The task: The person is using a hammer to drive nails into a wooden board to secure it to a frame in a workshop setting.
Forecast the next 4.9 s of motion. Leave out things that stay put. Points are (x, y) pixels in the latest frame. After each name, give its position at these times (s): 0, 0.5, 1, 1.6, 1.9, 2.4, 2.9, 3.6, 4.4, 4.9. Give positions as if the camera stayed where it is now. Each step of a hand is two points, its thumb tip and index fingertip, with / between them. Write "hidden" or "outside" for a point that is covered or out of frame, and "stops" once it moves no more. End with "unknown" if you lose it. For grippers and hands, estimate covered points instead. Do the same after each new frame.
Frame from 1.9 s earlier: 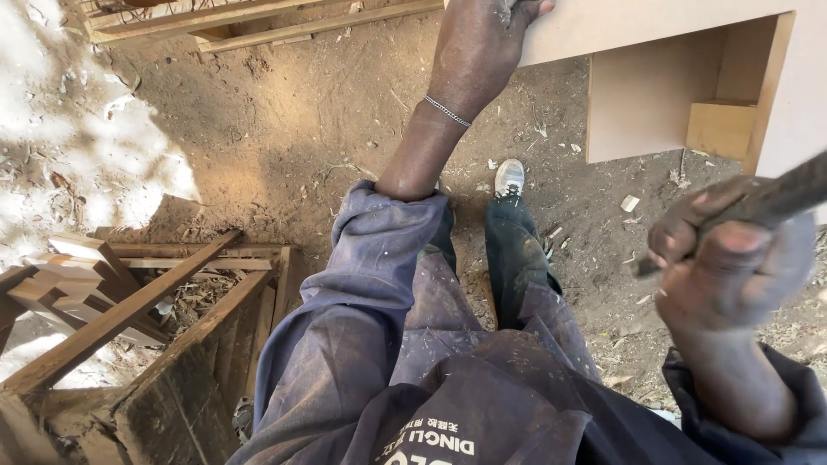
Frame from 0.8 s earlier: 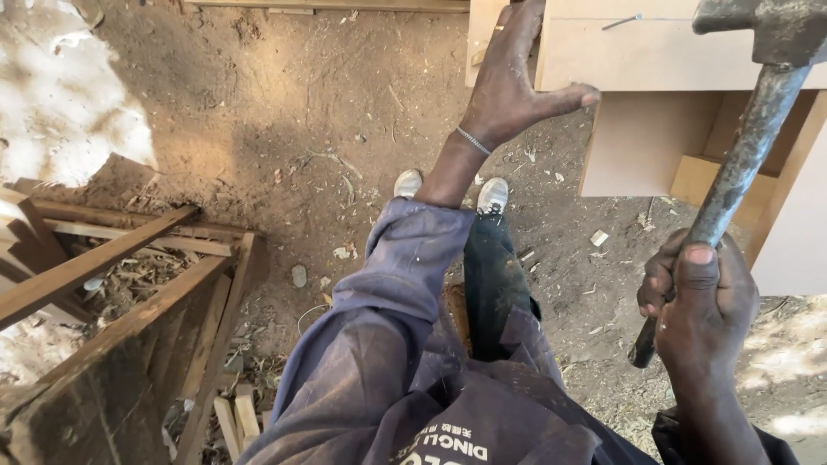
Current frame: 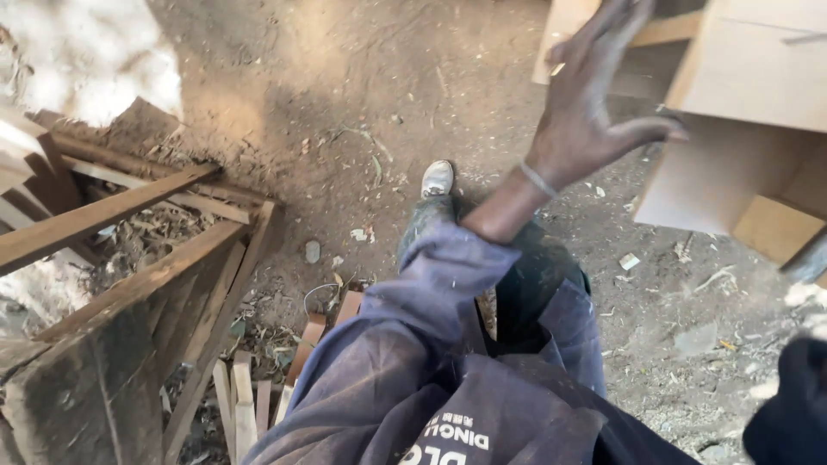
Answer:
claw hammer with metal handle: hidden hidden hidden outside outside outside outside outside outside (819, 392)
left hand: (668, 132)/(630, 20) (451, 139)/(447, 139) (416, 145)/(412, 145) (455, 152)/(467, 152) (549, 102)/(543, 40) (660, 150)/(651, 12) (679, 142)/(665, 39) (694, 141)/(683, 34) (690, 144)/(675, 51) (690, 142)/(673, 47)

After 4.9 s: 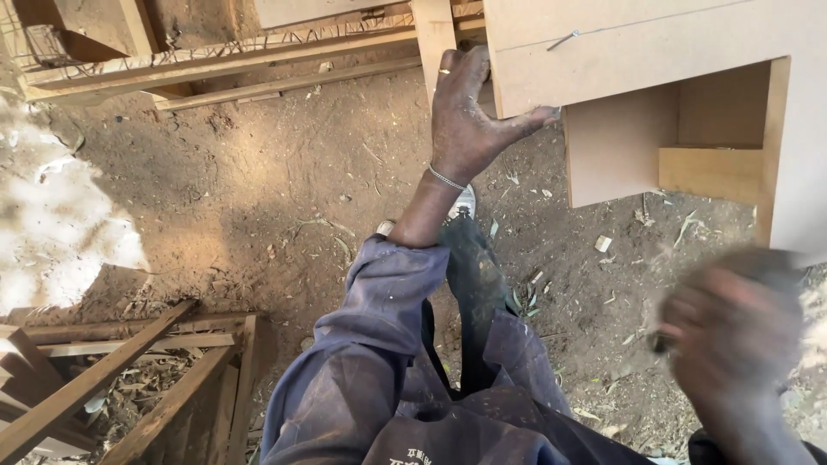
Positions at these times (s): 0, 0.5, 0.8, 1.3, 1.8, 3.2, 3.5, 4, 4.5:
claw hammer with metal handle: (756, 278) (646, 139) (777, 307) (626, 139) (675, 137) (638, 131) (795, 131) (764, 103) outside
left hand: (555, 117)/(508, 54) (553, 117)/(508, 49) (555, 118)/(507, 57) (554, 117)/(509, 55) (491, 8)/(503, 42) (476, 5)/(480, 12) (452, 60)/(444, 50) (794, 165)/(714, 176) outside/(792, 233)
right hand: (731, 298)/(721, 304) (644, 236)/(638, 275) (752, 273)/(764, 312) (671, 241)/(673, 266) (652, 242)/(657, 271) (665, 219)/(666, 235) (736, 263)/(740, 298) (737, 249)/(726, 256) outside

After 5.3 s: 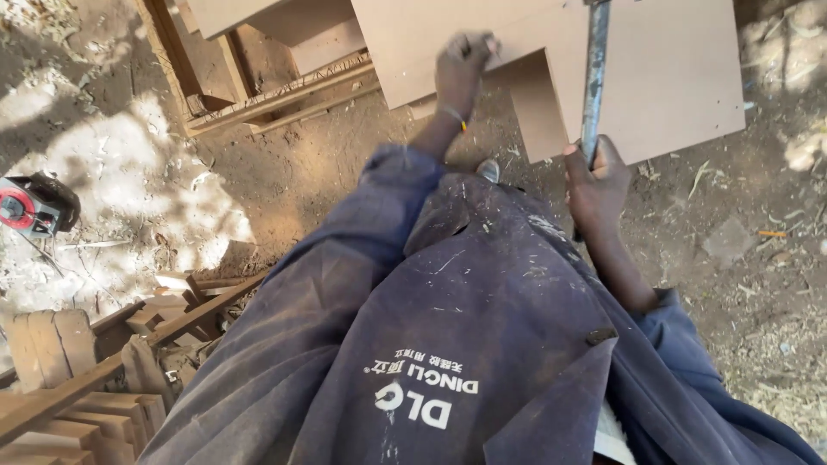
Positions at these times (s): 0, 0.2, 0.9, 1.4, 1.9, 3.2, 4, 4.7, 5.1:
claw hammer with metal handle: (593, 90) (596, 103) (569, 105) (560, 106) (542, 85) outside hidden hidden outside
left hand: (497, 49)/(494, 58) (487, 23)/(473, 34) (493, 32)/(489, 40) (493, 31)/(491, 36) (495, 37)/(483, 44) (414, 210)/(416, 212) (475, 250)/(461, 255) (469, 262)/(459, 267) (442, 230)/(445, 222)
right hand: (571, 151)/(571, 162) (574, 157)/(576, 170) (552, 149)/(555, 169) (547, 147)/(550, 166) (541, 127)/(545, 145) (582, 4)/outside (488, 173)/(494, 169) (494, 181)/(496, 185) (460, 222)/(455, 217)

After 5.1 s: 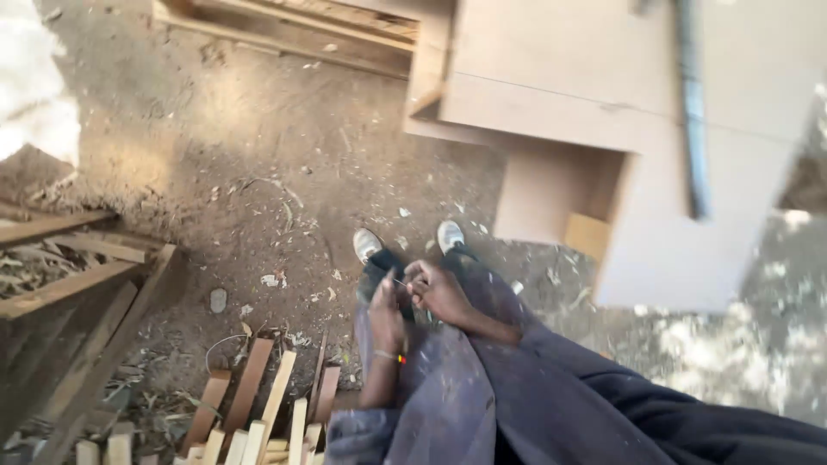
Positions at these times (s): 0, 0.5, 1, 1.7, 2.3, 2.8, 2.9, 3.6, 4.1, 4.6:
claw hammer with metal handle: (691, 97) (721, 125) (705, 97) (739, 237) (707, 213) (676, 213) (679, 202) (658, 207) (675, 188) (690, 193)
left hand: (390, 285)/(396, 273) (579, 202)/(579, 189) (630, 138)/(610, 156) (646, 169)/(631, 184) (637, 164)/(624, 179) (620, 148)/(606, 164) (617, 146)/(604, 162) (626, 151)/(615, 168) (618, 145)/(615, 151) (619, 147)/(615, 156)
right hand: (413, 284)/(409, 273) (756, 227)/(791, 215) (776, 220)/(791, 189) outside (826, 338)/(780, 346) (795, 327)/(769, 332) (802, 325)/(768, 331) (754, 316)/(742, 323) (774, 309)/(753, 321) (795, 329)/(759, 331)

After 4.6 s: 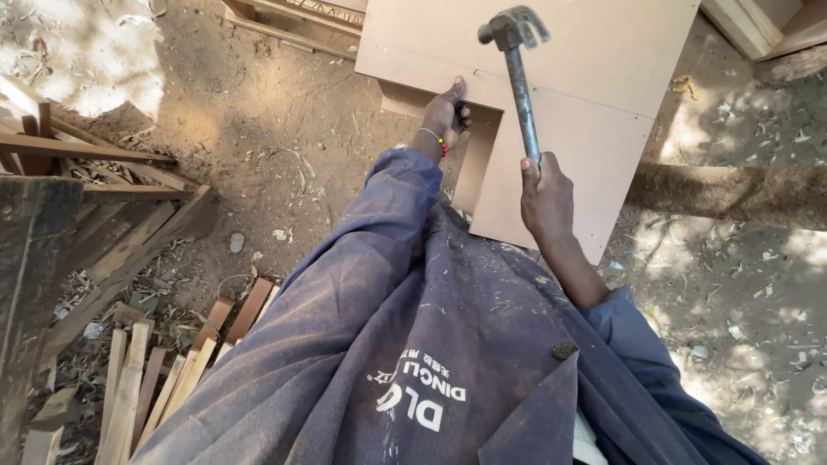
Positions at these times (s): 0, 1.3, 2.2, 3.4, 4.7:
claw hammer with metal handle: (523, 106) (517, 113) (519, 107) (505, 109) (519, 123)
left hand: (464, 77)/(469, 85) (462, 78)/(468, 83) (460, 79)/(463, 87) (465, 79)/(465, 101) (492, 167)/(496, 147)
right hand: (528, 157)/(533, 174) (521, 164)/(527, 176) (525, 155)/(533, 169) (523, 149)/(537, 165) (514, 167)/(509, 183)

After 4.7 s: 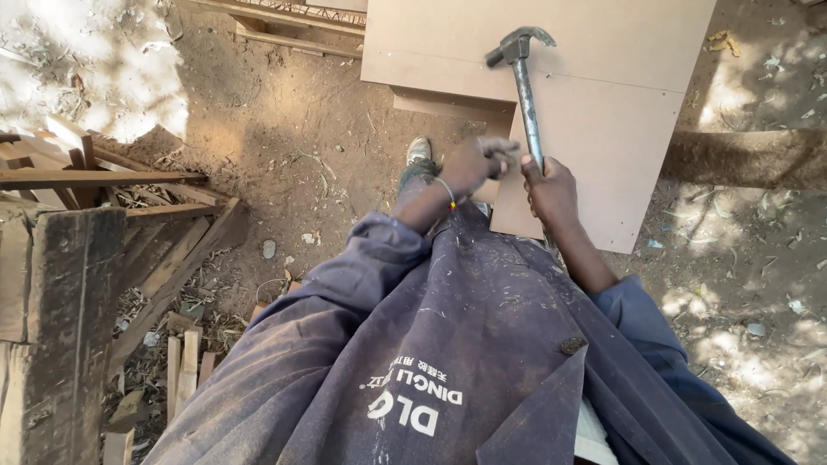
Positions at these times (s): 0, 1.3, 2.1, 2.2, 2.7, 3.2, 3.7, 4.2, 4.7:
claw hammer with metal handle: (529, 114) (539, 117) (551, 109) (545, 105) (464, 59) (436, 86) (554, 131) (660, 170) (618, 170)
small steel nail: (512, 154) (477, 73) (453, 56) (441, 56) (385, 56) (385, 62) (412, 53) hidden hidden
left hand: (505, 161)/(508, 139) (462, 68)/(466, 74) (430, 65)/(429, 43) (392, 67)/(391, 57) (373, 65)/(380, 70) (377, 66)/(380, 68) (406, 63)/(402, 51) (561, 143)/(568, 153) (560, 217)/(564, 217)
right hand: (527, 160)/(523, 176) (538, 163)/(542, 185) (544, 155)/(546, 182) (541, 159)/(544, 184) (481, 118)/(494, 140) (463, 124)/(480, 131) (550, 177)/(549, 201) (627, 211)/(610, 227) (592, 214)/(586, 224)

